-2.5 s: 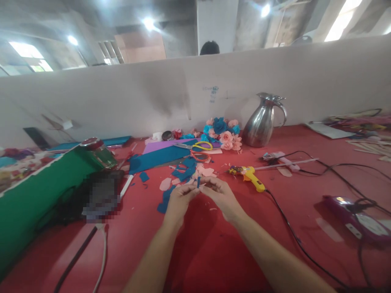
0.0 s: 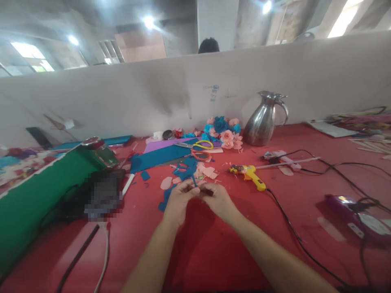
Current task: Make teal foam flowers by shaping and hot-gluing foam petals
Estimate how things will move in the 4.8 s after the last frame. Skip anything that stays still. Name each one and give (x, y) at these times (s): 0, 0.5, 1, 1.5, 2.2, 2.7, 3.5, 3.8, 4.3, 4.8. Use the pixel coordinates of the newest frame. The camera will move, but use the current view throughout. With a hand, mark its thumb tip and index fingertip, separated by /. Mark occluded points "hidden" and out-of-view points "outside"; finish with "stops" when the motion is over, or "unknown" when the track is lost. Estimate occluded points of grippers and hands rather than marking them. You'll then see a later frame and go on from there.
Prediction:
left hand: (199, 188)/(198, 185) (199, 187)/(195, 189) (199, 190)/(194, 194) (200, 191)/(196, 190) (198, 188)/(197, 189) (195, 188)/(192, 191) stops

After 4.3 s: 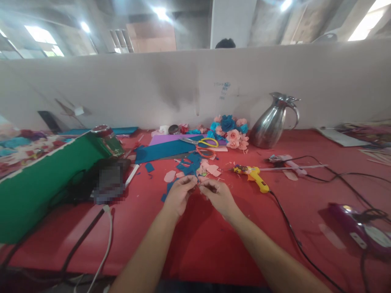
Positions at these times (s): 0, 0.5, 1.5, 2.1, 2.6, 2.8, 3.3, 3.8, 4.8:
thin rolled teal foam stick: (197, 179) (198, 179) (197, 178) (197, 179) (198, 177) (199, 177) (199, 178) (199, 175) (175, 173)
left hand: (199, 179)/(196, 185) (199, 179)/(196, 183) (199, 179)/(196, 184) (201, 182)/(199, 183) (200, 182)/(202, 183) (201, 183)/(202, 185) (201, 184)/(202, 185) (201, 183)/(202, 184) (183, 172)/(180, 171)

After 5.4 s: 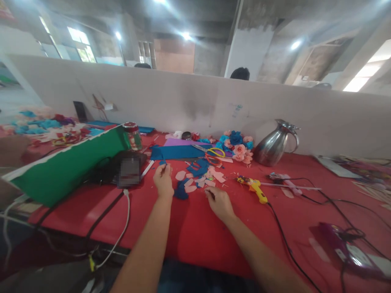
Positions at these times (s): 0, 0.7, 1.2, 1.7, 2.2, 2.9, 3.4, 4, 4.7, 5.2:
thin rolled teal foam stick: (164, 169) (166, 169) (169, 170) (171, 169) (170, 168) (208, 178) (207, 181) (205, 182) (208, 182) (210, 184)
teal foam petal: hidden hidden hidden hidden (202, 164) (218, 191) stops
left hand: (171, 165)/(170, 166) (170, 175)/(170, 178) (171, 174)/(172, 176) (172, 174)/(173, 176) (170, 174)/(170, 175) (218, 188)/(213, 187) (218, 191)/(214, 188) (215, 192)/(214, 188) (219, 193)/(216, 185) (219, 192)/(217, 192)
right hand: (208, 192)/(203, 194) (188, 198)/(185, 197) (203, 171)/(201, 170) (204, 166)/(201, 166) (205, 170)/(202, 168) (220, 196)/(219, 192) (221, 191)/(221, 195) (222, 192)/(221, 194) (224, 192)/(224, 188) (222, 193)/(222, 189)

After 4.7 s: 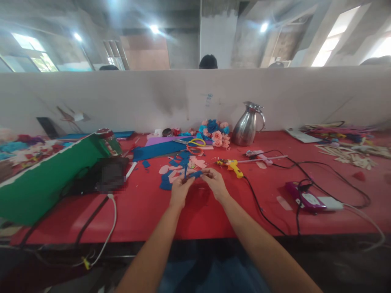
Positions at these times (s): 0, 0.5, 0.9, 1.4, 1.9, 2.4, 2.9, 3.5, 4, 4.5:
thin rolled teal foam stick: (186, 171) (188, 172) (186, 171) (187, 172) (187, 172) (184, 171) (185, 171) (185, 171) (161, 161) hidden
teal foam petal: (195, 174) (196, 175) (195, 175) (196, 176) (196, 175) (195, 177) (196, 178) (196, 177) (168, 179) (169, 186)
left hand: (196, 178)/(195, 172) (197, 177)/(196, 177) (195, 176)/(194, 176) (196, 177)/(195, 175) (194, 176)/(193, 174) (193, 176)/(191, 174) (194, 176)/(192, 175) (193, 175)/(192, 174) (171, 163)/(168, 161) (168, 191)/(167, 191)

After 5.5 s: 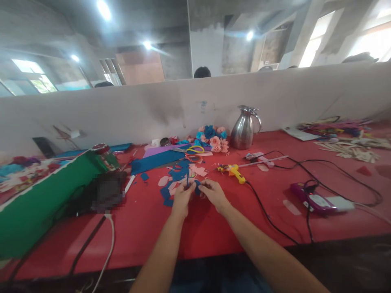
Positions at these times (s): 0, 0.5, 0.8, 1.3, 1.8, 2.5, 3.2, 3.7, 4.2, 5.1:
thin rolled teal foam stick: (188, 178) (188, 180) (190, 180) (193, 180) (195, 180) stops
yellow hot glue gun: (233, 171) (233, 171) (232, 170) (230, 170) (229, 178) (224, 190) (220, 190) (220, 188) stops
left hand: (197, 182)/(195, 183) (198, 187)/(196, 186) (199, 186)/(197, 186) (198, 189)/(198, 191) stops
right hand: (197, 186)/(198, 189) (203, 185)/(203, 187) (234, 174)/(235, 171) (226, 179)/(227, 175) (229, 188)/(232, 188) (225, 194)/(226, 200) (219, 196)/(226, 203) (219, 194)/(226, 200) stops

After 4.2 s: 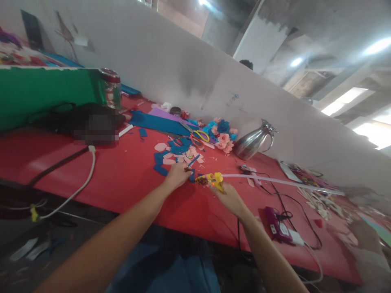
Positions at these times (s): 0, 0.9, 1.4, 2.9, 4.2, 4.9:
teal foam petal: (192, 176) (192, 176) (192, 175) (200, 161) stops
yellow hot glue gun: (214, 179) (216, 178) (223, 172) (230, 175) stops
left hand: (191, 172)/(189, 175) (191, 172)/(190, 174) (192, 172)/(190, 174) (195, 164)/(190, 165) (193, 165)/(191, 166) (195, 167)/(193, 167)
right hand: (211, 185)/(214, 193) (212, 183)/(213, 191) (219, 173)/(220, 182) (206, 159)/(203, 158) stops

